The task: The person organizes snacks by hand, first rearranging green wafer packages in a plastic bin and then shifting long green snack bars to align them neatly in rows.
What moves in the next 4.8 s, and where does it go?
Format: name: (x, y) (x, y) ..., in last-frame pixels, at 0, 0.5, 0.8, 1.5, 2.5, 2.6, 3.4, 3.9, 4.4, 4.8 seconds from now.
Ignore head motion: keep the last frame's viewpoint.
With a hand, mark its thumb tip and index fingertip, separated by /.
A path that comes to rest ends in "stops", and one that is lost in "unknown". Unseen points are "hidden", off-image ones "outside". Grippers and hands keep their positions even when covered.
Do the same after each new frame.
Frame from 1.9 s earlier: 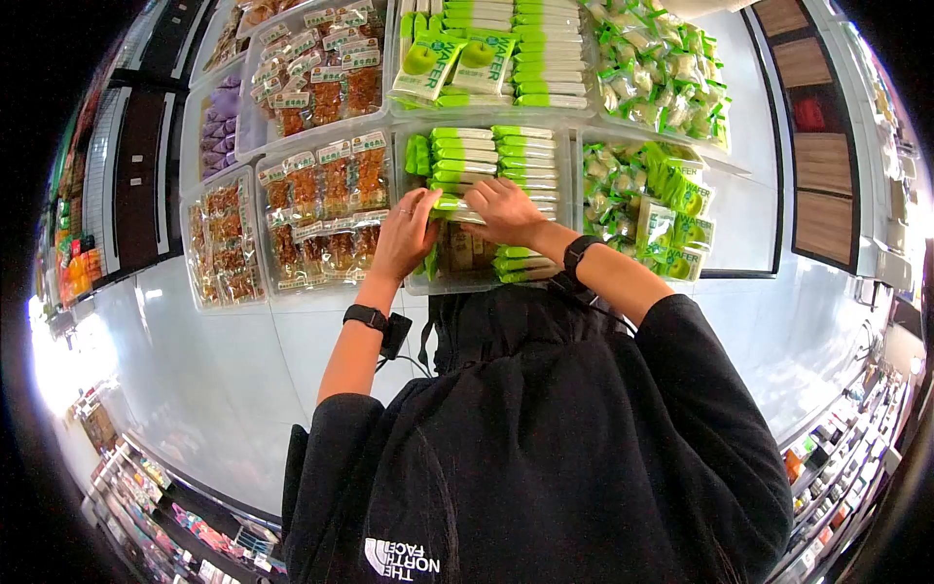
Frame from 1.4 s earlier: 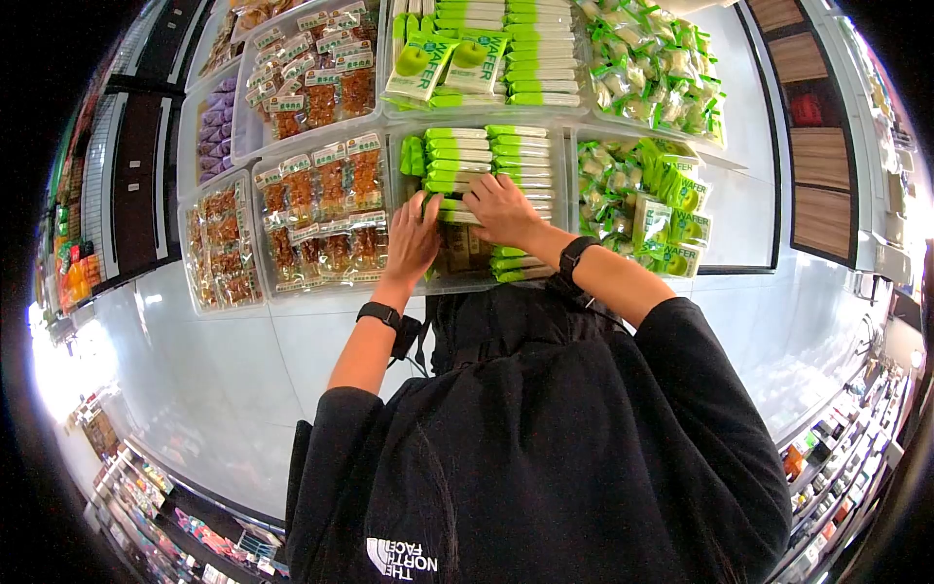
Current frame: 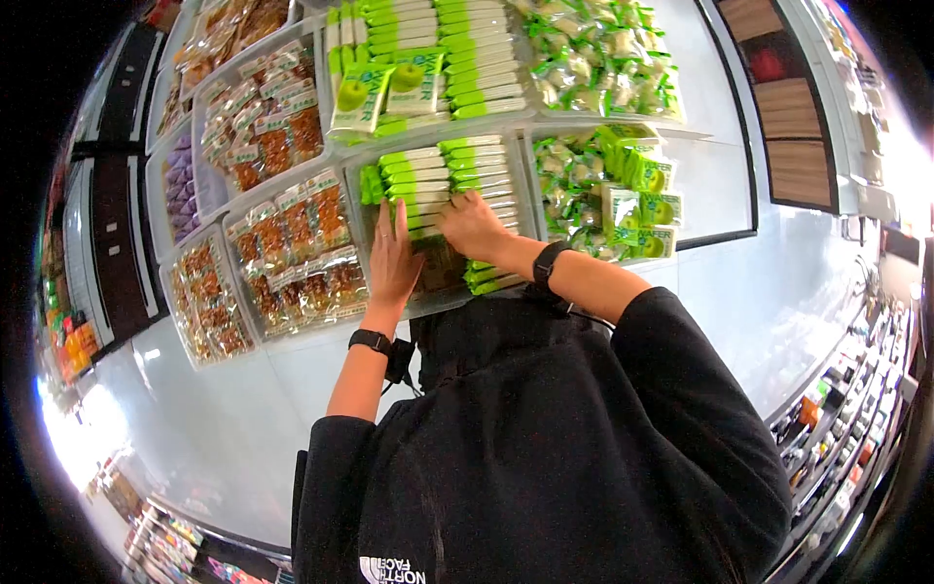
green and white wafer pack: (622, 209) (622, 209) (622, 209) (622, 209) (608, 203) (605, 203) (456, 268) (422, 259) (419, 249) (421, 244)
left hand: (417, 249)/(399, 198) (413, 246)/(399, 200) (407, 229)/(405, 191) (404, 209)/(408, 178) (421, 236)/(413, 181) (419, 235)/(413, 181) (412, 230)/(410, 180) (405, 231)/(411, 182) (403, 227)/(403, 190) (417, 250)/(371, 219)
right hand: (449, 231)/(447, 224) (446, 229)/(441, 225) (442, 225)/(439, 220) (445, 228)/(442, 223) (592, 221)/(629, 213) (594, 223)/(628, 213) (466, 286)/(476, 252) (447, 271)/(439, 264) (446, 242)/(436, 233) (442, 242)/(437, 225)

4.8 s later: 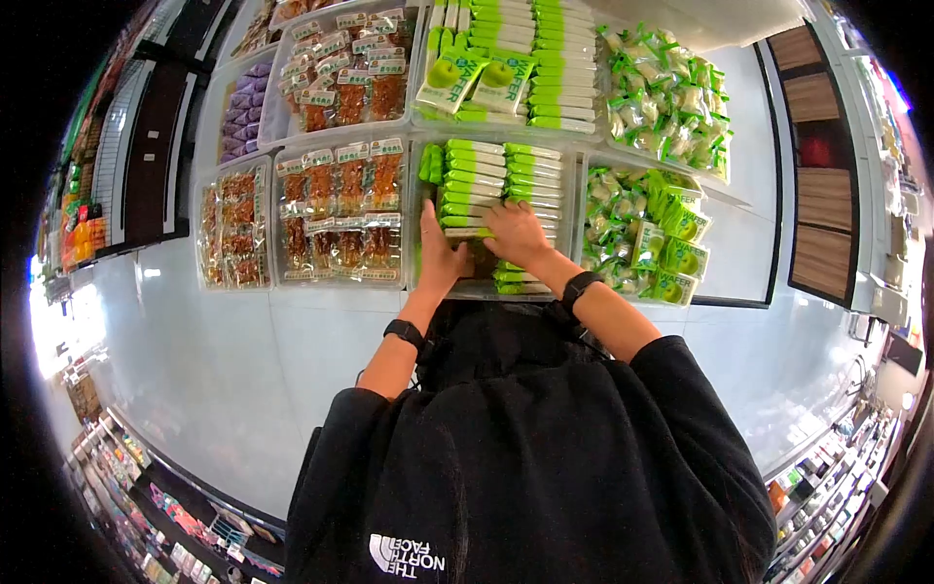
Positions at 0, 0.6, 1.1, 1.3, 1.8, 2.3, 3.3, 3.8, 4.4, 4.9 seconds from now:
green and white wafer pack: (466, 232) (464, 233) (481, 240) (483, 242) (469, 235) stops
stack of green wafer packs: (684, 258) (684, 258) (684, 258) (684, 258) (681, 257) (683, 270) (513, 281) (456, 277) (457, 267) (463, 260)
left hand: (460, 237)/(427, 195) (462, 240)/(446, 192) (469, 239)/(470, 199) (470, 238)/(488, 210) (467, 238)/(483, 209) (468, 239)/(483, 210) (465, 242)/(480, 210) (472, 233)/(480, 204) (460, 271)/(433, 228) (472, 261)/(436, 225)
right hand: (486, 236)/(486, 219) (489, 232)/(491, 233) (683, 258)/(695, 253) (695, 262)/(722, 259) (684, 251)/(700, 245) (683, 260)/(707, 253) (519, 286)/(521, 254) (480, 276)/(480, 251) (477, 266)/(477, 243) (483, 266)/(481, 240)

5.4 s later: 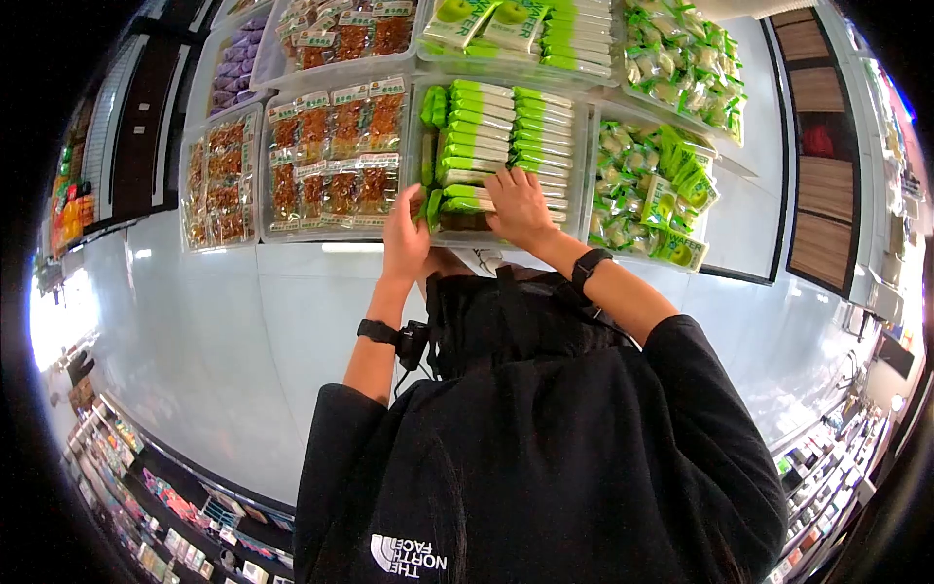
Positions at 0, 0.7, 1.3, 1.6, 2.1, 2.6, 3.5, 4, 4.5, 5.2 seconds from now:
stack of green wafer packs: (467, 203) (476, 191) (478, 186) (480, 190) (475, 189) (473, 186) (486, 195) stops
green and white wafer pack: (682, 250) (682, 250) (682, 250) (682, 250) (682, 250) (682, 250) (682, 250) (676, 242) (501, 221) (463, 216)
left hand: (421, 213)/(418, 181) (465, 198)/(450, 159) (450, 199)/(455, 149) (451, 204)/(454, 150) (456, 212)/(446, 154) (479, 199)/(456, 139) (474, 199)/(498, 158) (469, 197)/(491, 159) (466, 201)/(488, 160) (448, 188)/(443, 152)
right hand: (497, 209)/(495, 182) (498, 203)/(498, 174) (497, 199)/(498, 167) (495, 205)/(498, 173) (496, 204)/(500, 171) (502, 195)/(499, 166) (694, 236)/(701, 223) (695, 256)/(696, 246) (507, 236)/(502, 210) (481, 218)/(476, 207)

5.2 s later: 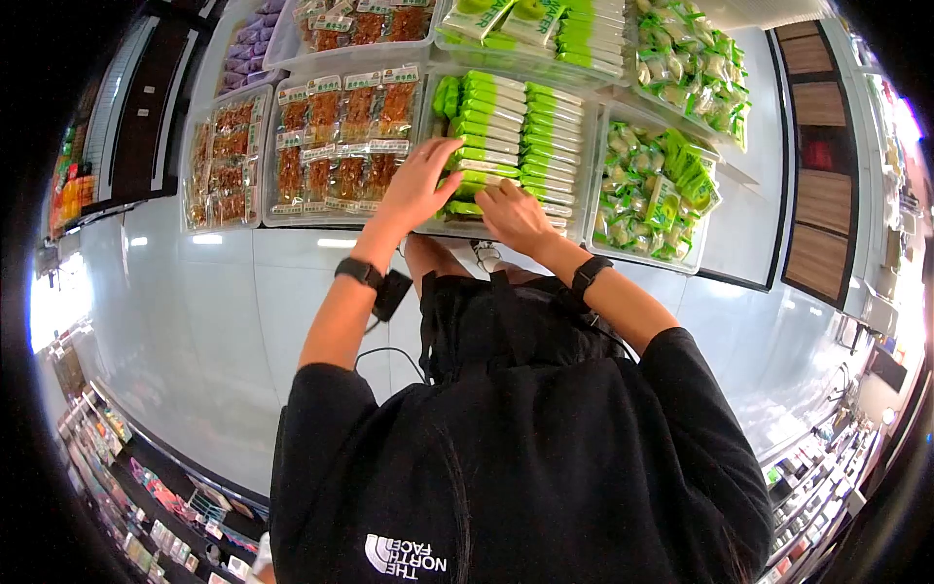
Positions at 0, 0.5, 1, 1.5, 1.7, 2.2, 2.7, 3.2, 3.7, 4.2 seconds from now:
green and white wafer pack: (660, 201) (660, 201) (660, 201) (664, 202) (666, 202) (658, 197) (636, 209) (624, 207) (615, 204) (467, 227)
left hand: (455, 179)/(452, 142) (462, 202)/(477, 153) (465, 204)/(492, 160) (468, 201)/(495, 159) (467, 196)/(495, 158) (465, 202)/(493, 161) (465, 199)/(492, 160) (465, 203)/(492, 159) (460, 193)/(487, 158) (466, 179)/(489, 157)
right hand: (487, 211)/(483, 199) (497, 200)/(495, 185) (501, 194)/(497, 176) (651, 193)/(671, 186) (658, 203)/(687, 199) (650, 200)/(670, 202) (639, 217)/(650, 208) (637, 220)/(622, 199) (625, 216)/(630, 199) (492, 231)/(490, 214)

